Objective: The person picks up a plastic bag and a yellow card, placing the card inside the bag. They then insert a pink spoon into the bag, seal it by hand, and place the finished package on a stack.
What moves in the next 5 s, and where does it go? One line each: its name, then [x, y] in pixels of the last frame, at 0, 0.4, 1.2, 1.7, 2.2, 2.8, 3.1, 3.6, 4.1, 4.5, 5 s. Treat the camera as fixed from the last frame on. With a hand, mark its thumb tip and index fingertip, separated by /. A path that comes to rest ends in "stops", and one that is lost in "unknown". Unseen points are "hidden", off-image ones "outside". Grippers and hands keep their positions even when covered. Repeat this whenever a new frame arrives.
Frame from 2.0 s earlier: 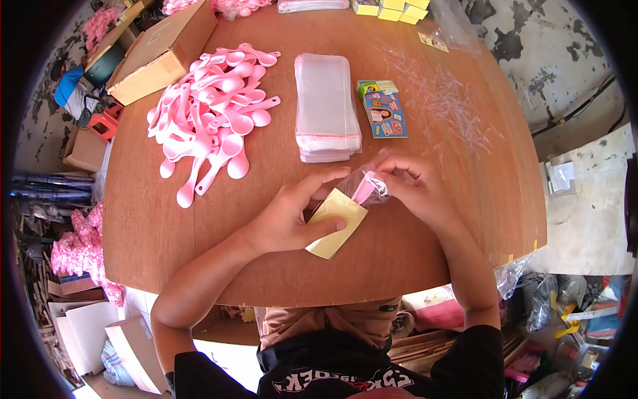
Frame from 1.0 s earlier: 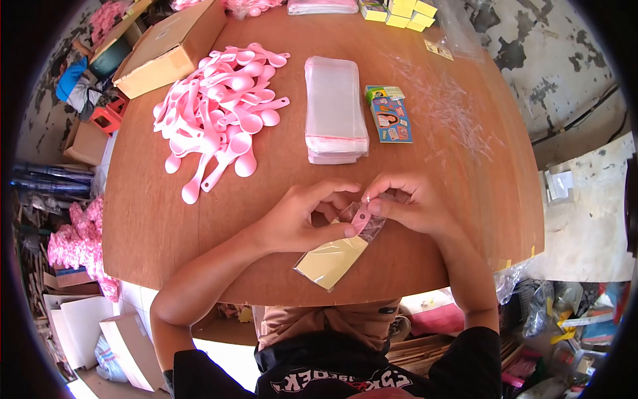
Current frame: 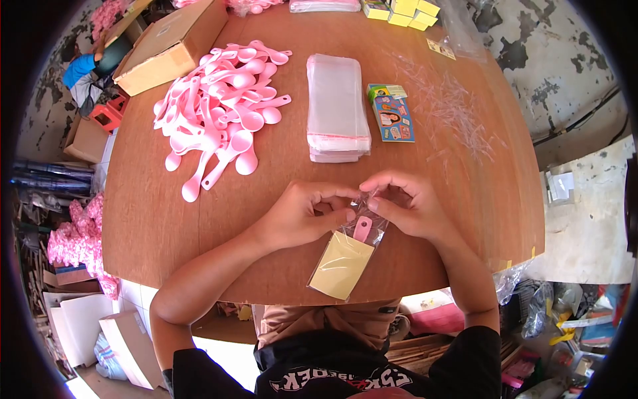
left hand: [350, 213]/[359, 195] [347, 215]/[361, 196] [346, 221]/[362, 204] [347, 220]/[360, 204] [347, 221]/[362, 207] [347, 222]/[361, 209] [348, 222]/[361, 210] [349, 224]/[361, 215] [346, 215]/[358, 206] [344, 215]/[359, 203] [348, 220]/[359, 209]
right hand: [369, 199]/[362, 186] [365, 195]/[368, 187] [375, 202]/[377, 202] [373, 204]/[372, 200] [375, 205]/[379, 204] [378, 199]/[381, 199] [372, 205]/[375, 204] [371, 212]/[374, 210] [376, 199]/[378, 194] [369, 203]/[373, 200] [373, 205]/[376, 204]

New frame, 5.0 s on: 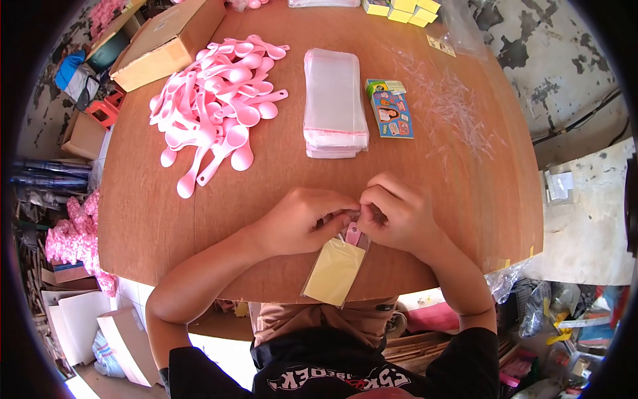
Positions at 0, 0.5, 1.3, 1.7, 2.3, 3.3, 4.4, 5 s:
left hand: [345, 217]/[356, 206] [341, 217]/[357, 205] [340, 218]/[354, 213] [340, 216]/[356, 205] [343, 217]/[356, 206] [343, 217]/[357, 203] [340, 212]/[355, 199] [340, 201]/[354, 189]
right hand: [371, 202]/[374, 202] [372, 199]/[378, 198] [391, 176]/[396, 174] [376, 185]/[376, 182] [371, 201]/[371, 198] [372, 193]/[371, 194] [368, 186]/[367, 187] [371, 174]/[367, 182]

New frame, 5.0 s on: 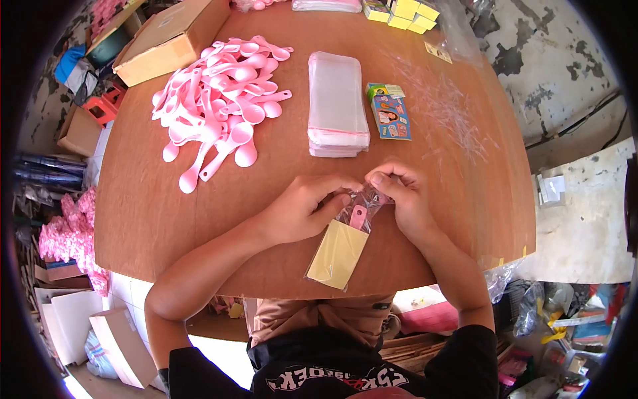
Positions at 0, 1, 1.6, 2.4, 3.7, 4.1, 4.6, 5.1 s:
clear plastic bag with yellow card and pink spoon: [343, 240] [340, 242] [342, 252] [349, 233] [353, 227] [363, 205] [355, 216] [354, 229]
left hand: [344, 197]/[356, 186] [341, 196]/[360, 178] [339, 208]/[359, 186] [340, 192]/[356, 163] [351, 210]/[354, 155] [354, 212]/[357, 204] [343, 193]/[350, 190] [340, 182]/[346, 182]
right hand: [373, 172]/[369, 179] [372, 183]/[372, 178] [372, 188]/[374, 188] [577, 179]/[572, 173] [380, 186]/[379, 176] [393, 164]/[388, 144] [364, 188]/[355, 174] [363, 191]/[355, 185]

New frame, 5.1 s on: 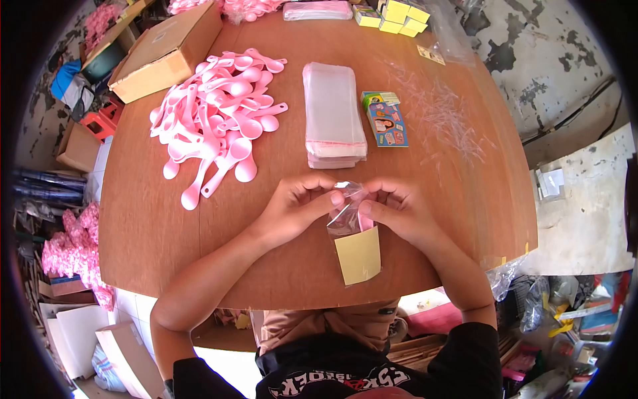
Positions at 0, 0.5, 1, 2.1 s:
clear plastic bag with yellow card and pink spoon: [356, 239] [363, 235] [362, 236] [353, 214]
left hand: [340, 194]/[345, 193] [337, 198]/[342, 198] [331, 183]/[339, 175] [335, 191]/[339, 181]
right hand: [363, 202]/[354, 195] [376, 180]/[373, 183] [370, 185]/[364, 179] [374, 183]/[367, 176]

